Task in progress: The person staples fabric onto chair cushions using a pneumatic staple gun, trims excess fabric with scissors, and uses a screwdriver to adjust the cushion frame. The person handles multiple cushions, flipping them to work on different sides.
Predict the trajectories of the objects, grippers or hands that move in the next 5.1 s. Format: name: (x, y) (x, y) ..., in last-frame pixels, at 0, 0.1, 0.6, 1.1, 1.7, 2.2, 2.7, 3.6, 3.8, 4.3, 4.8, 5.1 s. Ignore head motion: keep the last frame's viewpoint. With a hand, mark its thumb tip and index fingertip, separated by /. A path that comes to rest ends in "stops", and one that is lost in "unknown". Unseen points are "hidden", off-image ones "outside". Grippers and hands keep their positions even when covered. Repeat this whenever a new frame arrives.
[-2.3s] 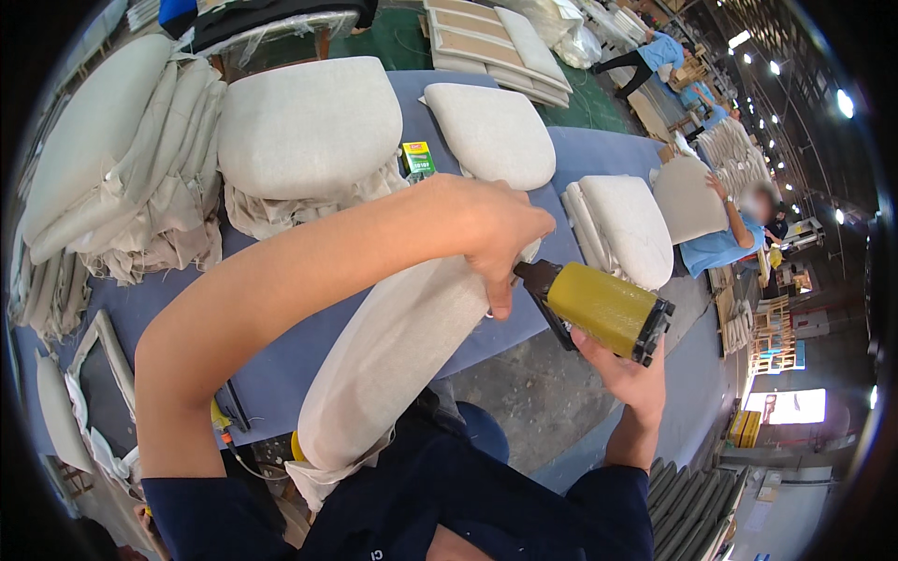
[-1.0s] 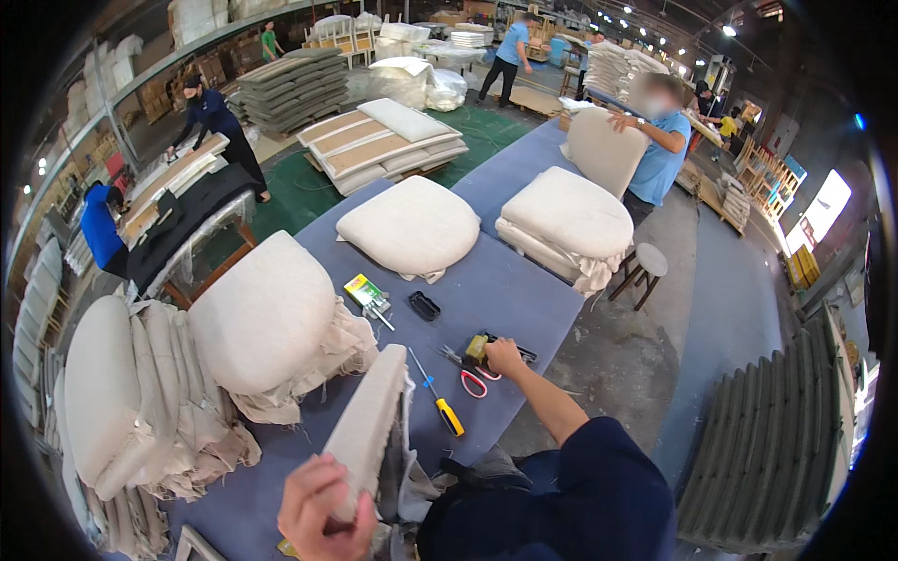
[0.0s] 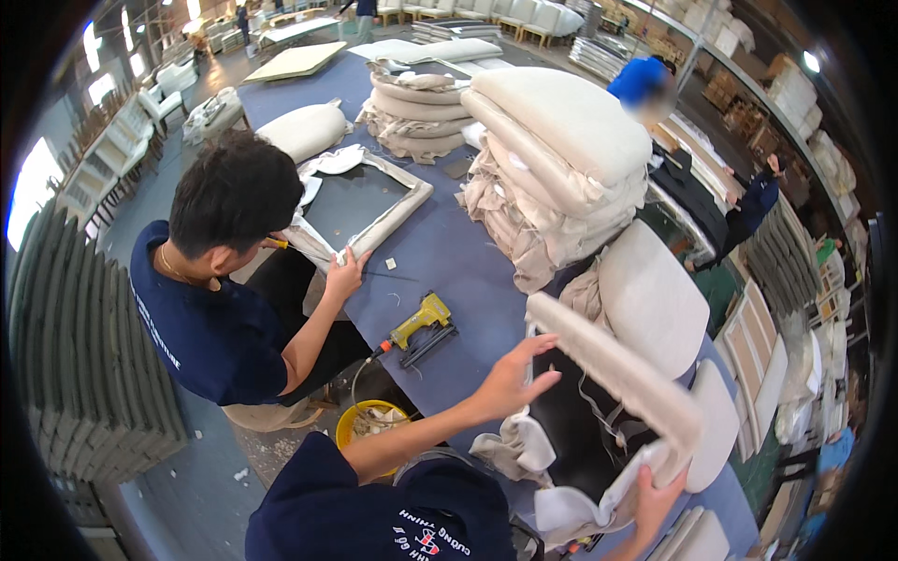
beige upholstered seat cushion: (603, 421) (596, 415) (575, 392) (558, 419) (559, 406) (569, 421) (558, 404) (590, 434) (615, 436) (614, 427) (615, 442) (563, 397)
yellow pneumatic staple gun: hidden hidden (625, 490) hidden hidden hidden (603, 512) (669, 491) (714, 493) (678, 503) (659, 493) (658, 497)
left hand: (559, 381)/(557, 337) (586, 397)/(592, 334) (617, 339)/(630, 298) (628, 369)/(639, 335) (623, 377)/(626, 316) (626, 396)/(662, 354) (594, 393)/(623, 326) (636, 439)/(665, 374) (649, 449)/(683, 388) (637, 454)/(682, 391) (630, 445)/(669, 369) (579, 398)/(578, 311)
right hand: (651, 476)/(685, 455) (619, 470)/(658, 430) (533, 427)/(599, 397) (637, 328)/(614, 322) (620, 350)/(617, 342) (598, 406)/(661, 334) (602, 501)/(631, 497) (671, 482)/(665, 479) (688, 496)/(698, 485) (668, 509)/(684, 472) (653, 514)/(678, 473) (644, 500)/(657, 498)

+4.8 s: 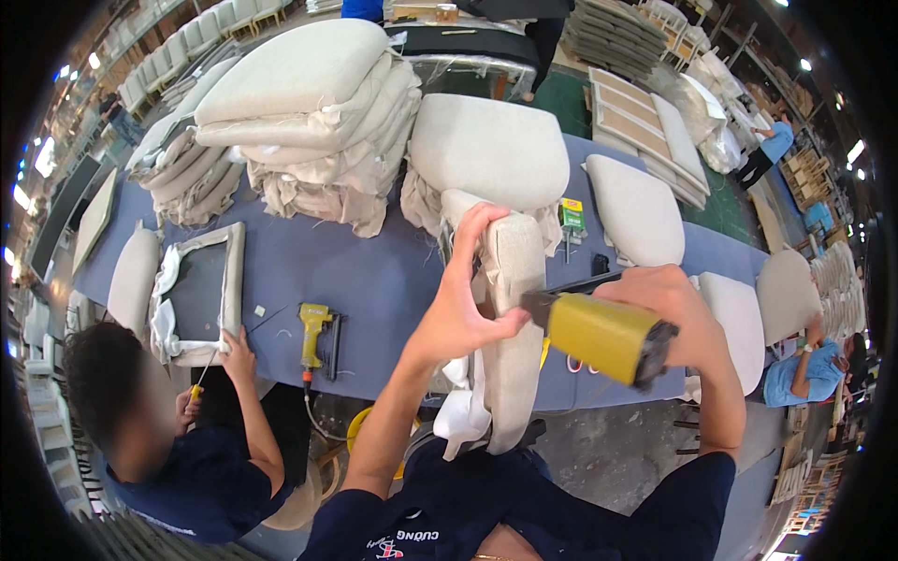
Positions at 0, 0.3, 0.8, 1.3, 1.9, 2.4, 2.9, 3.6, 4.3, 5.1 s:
beige upholstered seat cushion: (502, 323) (416, 321) (400, 319) (459, 334) (447, 335) (447, 331) (449, 330) (440, 327) (426, 324) (428, 328)
yellow pneumatic staple gun: (600, 334) (636, 310) (606, 345) stops
left hand: (523, 313)/(501, 213) (429, 311)/(369, 237) (398, 362)/(335, 303) (389, 418)/(366, 371) (408, 358)/(390, 335) (435, 354)/(426, 322) (430, 337)/(425, 305) (386, 259)/(379, 252) (383, 249)/(387, 256) (388, 246)/(392, 255)
right hand: (613, 357)/(605, 300) (626, 322)/(638, 310) (530, 367)/(528, 346) (546, 300)/(533, 293) (517, 355)/(527, 334) (485, 325)/(490, 292) (529, 299)/(532, 287) (476, 249)/(476, 246) (394, 252)/(408, 250) (401, 250)/(414, 250)

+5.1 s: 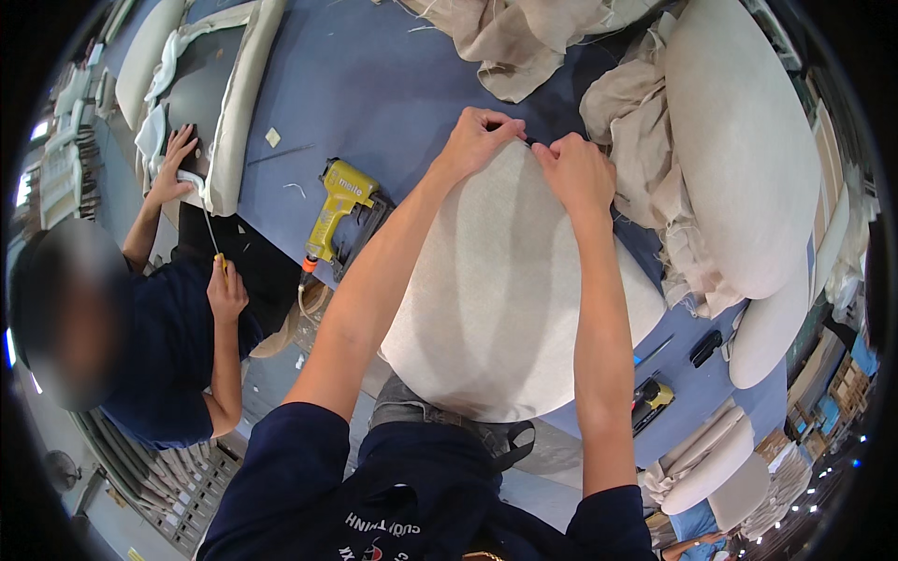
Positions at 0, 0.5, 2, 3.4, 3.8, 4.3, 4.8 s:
beige upholstered seat cushion: (505, 288) (507, 294) (522, 294) (509, 278) (510, 272) (543, 309) (470, 494)
left hand: (521, 124)/(519, 138) (524, 124)/(520, 131) (631, 278)/(624, 253) (631, 294)/(641, 287) (513, 288)/(527, 253) (437, 248)/(424, 210) (374, 521)/(389, 462)
right hand: (539, 147)/(557, 159) (557, 165)/(569, 184) (659, 295)/(656, 311) (634, 318)/(623, 316) (640, 314)/(629, 314) (645, 366)/(634, 357) (714, 478)/(691, 448)

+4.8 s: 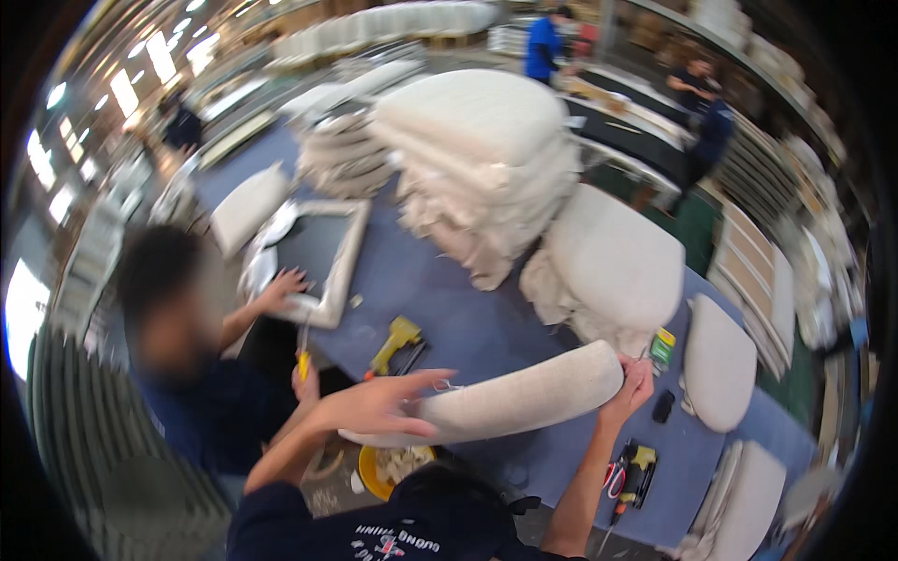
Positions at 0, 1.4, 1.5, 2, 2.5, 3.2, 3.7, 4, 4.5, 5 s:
beige upholstered seat cushion: (491, 400) (507, 404) (516, 405) (538, 411) (539, 404) (542, 398) (526, 378) (463, 342) (438, 371) (472, 361)
left hand: (430, 434)/(447, 375) (577, 314)/(577, 344) (595, 321)/(592, 348) (621, 337)/(617, 363) (610, 330)/(607, 353) (511, 446)/(500, 377) (526, 323)/(521, 291) (482, 358)/(444, 295) (417, 453)/(387, 406) (407, 456)/(393, 411)
right hand: (636, 359)/(616, 366) (552, 377)/(567, 385) (570, 383)/(582, 394) (602, 396)/(608, 410) (585, 382)/(586, 392) (622, 384)/(624, 373) (586, 448)/(578, 434) (450, 448)/(464, 405) (452, 436)/(447, 446) (482, 412)/(474, 411)

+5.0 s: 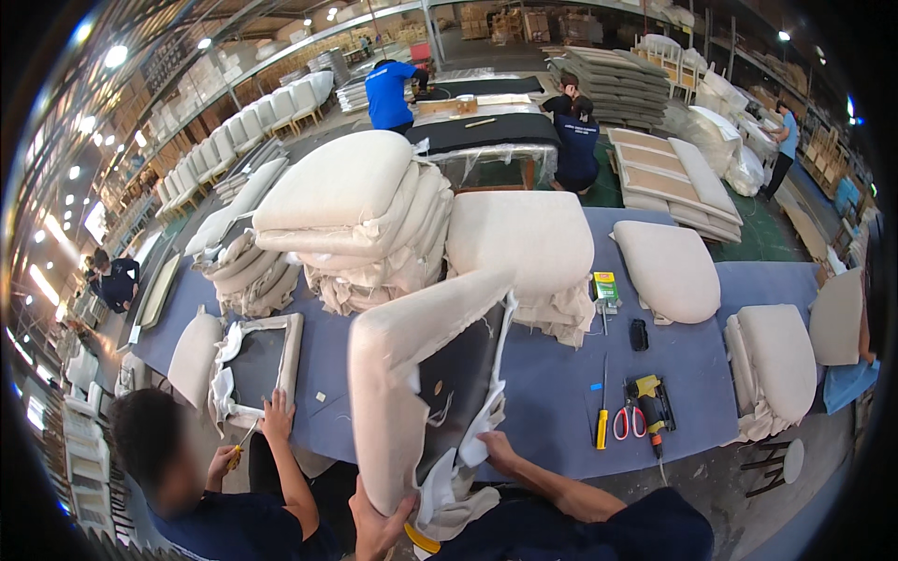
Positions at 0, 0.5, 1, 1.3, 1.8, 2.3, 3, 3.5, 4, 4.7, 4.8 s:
beige upholstered seat cushion: (435, 393) (488, 201) (494, 238) (494, 238) (494, 238) (494, 238) (494, 238) (494, 238) (494, 238) (503, 230) (505, 230)
left hand: (412, 496)/(381, 465) (387, 235)/(372, 234) outside outside outside outside/(468, 539) (131, 439)/(119, 436) (163, 441)/(139, 428) (466, 421)/(466, 399) (463, 429)/(466, 406) (461, 432)/(465, 408)
right hand: (476, 432)/(469, 435) (589, 255)/(577, 255) (529, 443)/(537, 454) (533, 445)/(541, 457) (534, 445)/(542, 457) (539, 436)/(540, 450) (555, 413)/(545, 434) (552, 416)/(542, 436) (545, 287)/(534, 287) (533, 265)/(528, 265) (535, 268)/(529, 269)

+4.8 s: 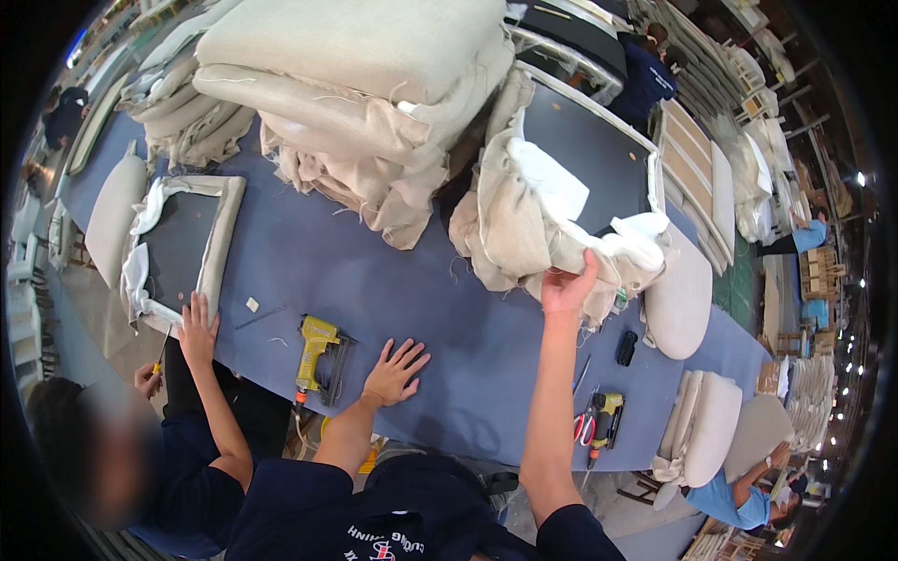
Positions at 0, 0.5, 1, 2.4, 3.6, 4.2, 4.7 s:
beige upholstered seat cushion: (578, 180) (624, 188) stops
beige upholstered seat cushion: (354, 42) (354, 42) (354, 42) (434, 36) (474, 119) (574, 207) (712, 486)
left hand: (416, 381)/(427, 355) (421, 378)/(435, 353) (414, 379)/(426, 355) (402, 373)/(415, 351) (295, 224)/(259, 201) (612, 376)/(676, 389) unknown
right hand: (592, 252)/(581, 242) (496, 221)/(509, 193) (373, 64)/(376, 31) (395, 65)/(390, 31) (504, 200)/(507, 164) (625, 297)/(675, 273) (750, 490)/(805, 451)

